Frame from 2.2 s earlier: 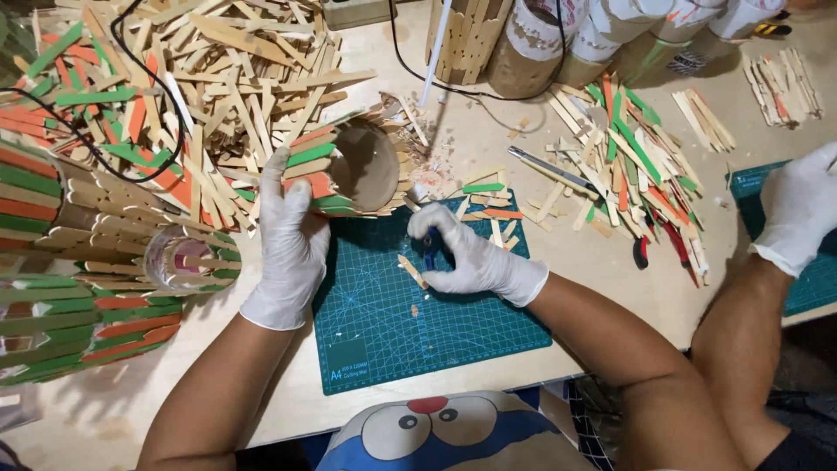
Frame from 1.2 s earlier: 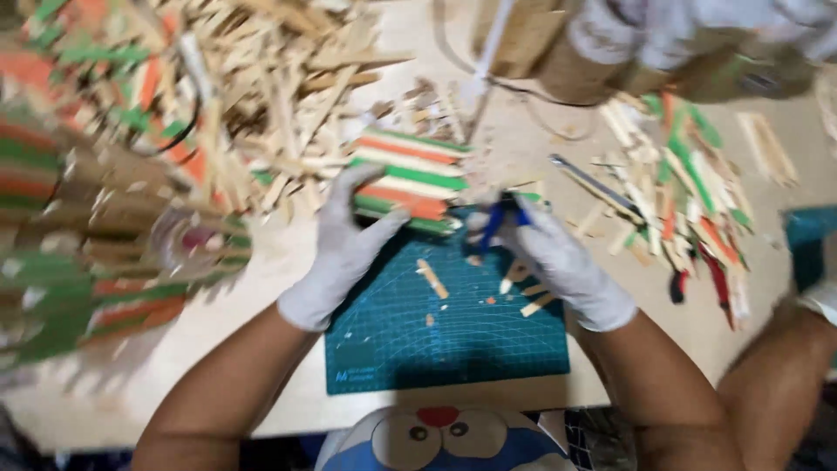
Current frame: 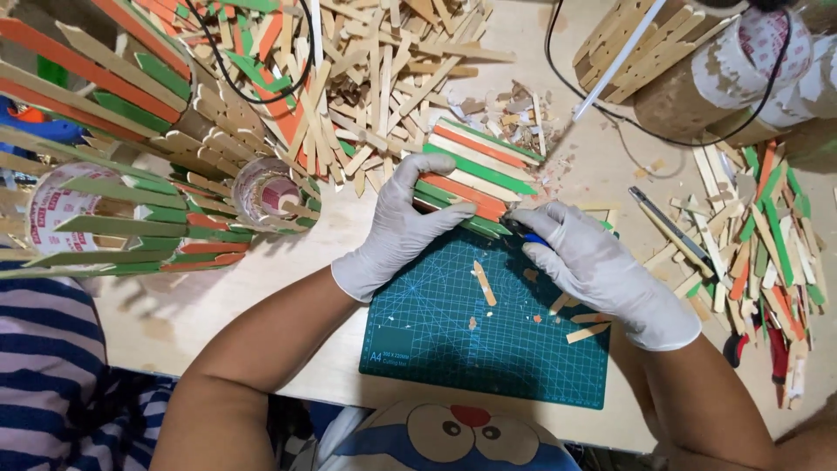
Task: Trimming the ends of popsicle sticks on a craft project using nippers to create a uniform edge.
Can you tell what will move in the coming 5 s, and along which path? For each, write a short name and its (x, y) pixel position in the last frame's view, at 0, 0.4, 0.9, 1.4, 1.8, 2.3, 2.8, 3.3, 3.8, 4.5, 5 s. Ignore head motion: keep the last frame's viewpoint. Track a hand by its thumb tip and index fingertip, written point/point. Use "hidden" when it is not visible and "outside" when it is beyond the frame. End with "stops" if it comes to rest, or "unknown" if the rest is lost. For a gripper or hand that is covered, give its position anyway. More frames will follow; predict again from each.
blue-handled nippers: (523, 229) (520, 226) (524, 226) (532, 227) (545, 222) (541, 215) (541, 213) (535, 215) (539, 223) (531, 222) (525, 219)
right hand: (528, 246)/(509, 214) (524, 240)/(506, 213) (520, 240)/(530, 222) (535, 233)/(526, 237) (541, 237)/(538, 209) (536, 236)/(540, 194) (542, 234)/(535, 197) (536, 231)/(542, 215) (528, 234)/(526, 221) (527, 237)/(519, 205) (523, 234)/(514, 207)

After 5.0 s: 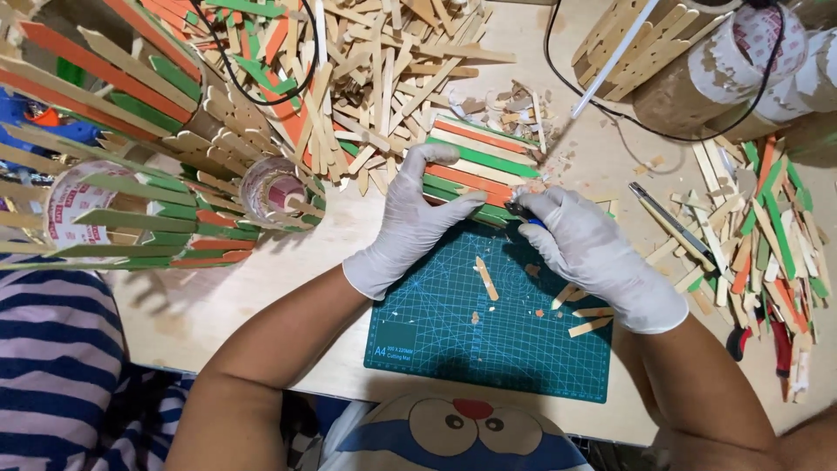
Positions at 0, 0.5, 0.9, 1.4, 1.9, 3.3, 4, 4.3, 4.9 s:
tube covered in colored popsicle sticks: (479, 169) (480, 168) (480, 169) (480, 173) (482, 175) (489, 153) (497, 168) (494, 169) (489, 172)
blue-handled nippers: (526, 213) (528, 216) (591, 210) (541, 203) (541, 203) (638, 265) (587, 281) (584, 249) (592, 288)
left hand: (484, 195)/(449, 152) (486, 195)/(449, 155) (484, 191)/(458, 158) (484, 193)/(459, 160) (484, 194)/(459, 159) (487, 207)/(421, 162) (501, 247)/(449, 185) (501, 252)/(448, 191) (488, 229)/(435, 151)
right hand: (524, 228)/(515, 201) (521, 226)/(522, 209) (580, 226)/(575, 203) (535, 226)/(535, 184) (534, 221)/(530, 195) (604, 285)/(599, 211) (557, 294)/(560, 228) (559, 265)/(564, 204) (564, 295)/(548, 233)

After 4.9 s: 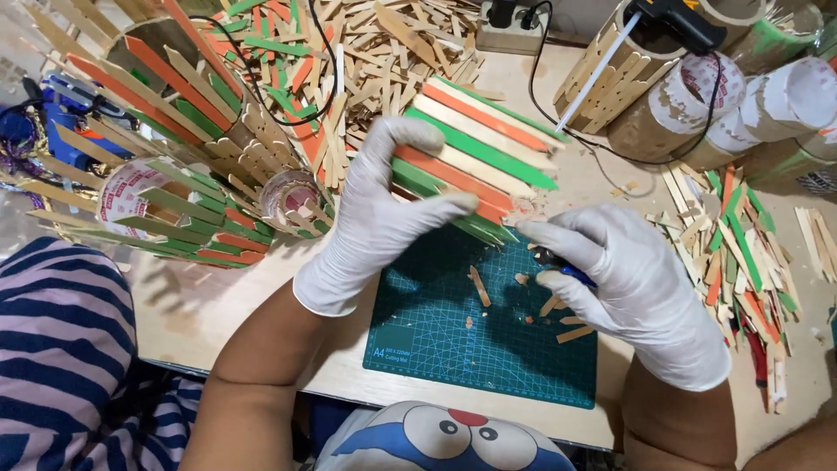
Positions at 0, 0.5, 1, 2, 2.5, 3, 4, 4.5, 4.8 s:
tube covered in colored popsicle sticks: (473, 158) (488, 170) (485, 165) (488, 165) (488, 169) (498, 190) (476, 168) (481, 179) (480, 186)
blue-handled nippers: (564, 266) (548, 250) (549, 249) (539, 240) (533, 231) (542, 237) (527, 224) (525, 226) (517, 225)
left hand: (473, 203)/(432, 143) (488, 219)/(451, 159) (484, 211)/(444, 152) (492, 212)/(454, 157) (489, 200)/(453, 153) (498, 210)/(470, 153) (479, 195)/(444, 145) (482, 197)/(455, 153) (480, 188)/(455, 136)
right hand: (540, 274)/(525, 220) (531, 259)/(534, 221) (529, 263)/(534, 221) (527, 255)/(534, 226) (522, 246)/(532, 225) (519, 258)/(519, 224) (517, 248)/(526, 205) (520, 247)/(534, 217) (522, 240)/(521, 212)

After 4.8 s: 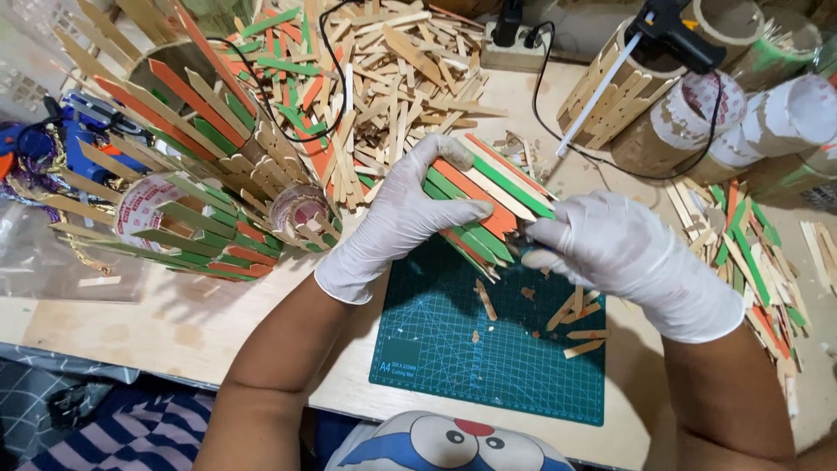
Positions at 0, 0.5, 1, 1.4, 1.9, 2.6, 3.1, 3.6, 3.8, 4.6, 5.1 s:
tube covered in colored popsicle sticks: (488, 201) (484, 188) (489, 189) (488, 191) (498, 200) (489, 174) (498, 179) (503, 191) (484, 165) (499, 148) (508, 164)
blue-handled nippers: (524, 239) (534, 235) (534, 236) (534, 238) (535, 229) (547, 230) (540, 235) (537, 240) (564, 252) (572, 226) (571, 227)
left hand: (488, 203)/(463, 153) (484, 192)/(450, 144) (489, 195)/(454, 147) (491, 200)/(455, 154) (497, 192)/(469, 150) (494, 194)/(459, 144) (504, 203)/(473, 154) (507, 205)/(479, 146) (495, 177)/(460, 125) (502, 197)/(454, 149) (508, 203)/(470, 150)
right hand: (529, 255)/(528, 227) (525, 248)/(522, 227) (521, 252)/(521, 228) (514, 260)/(526, 230) (523, 232)/(537, 224) (526, 244)/(535, 211) (523, 251)/(537, 223) (530, 248)/(541, 230) (540, 268)/(538, 243) (550, 239)/(551, 199) (554, 244)/(565, 201)

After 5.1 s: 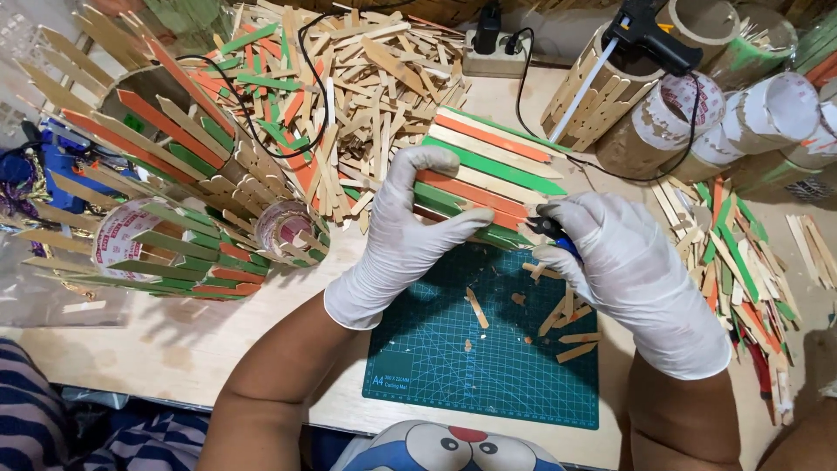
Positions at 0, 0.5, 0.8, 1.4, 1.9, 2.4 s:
left hand: (489, 215)/(448, 163) (489, 211)/(458, 163) (487, 207)/(459, 163) (485, 217)/(434, 177) (487, 228)/(439, 182) (490, 231)/(443, 185)
right hand: (538, 252)/(547, 209) (539, 253)/(548, 215) (540, 246)/(557, 201) (536, 256)/(529, 213) (544, 263)/(535, 223) (538, 263)/(539, 227)

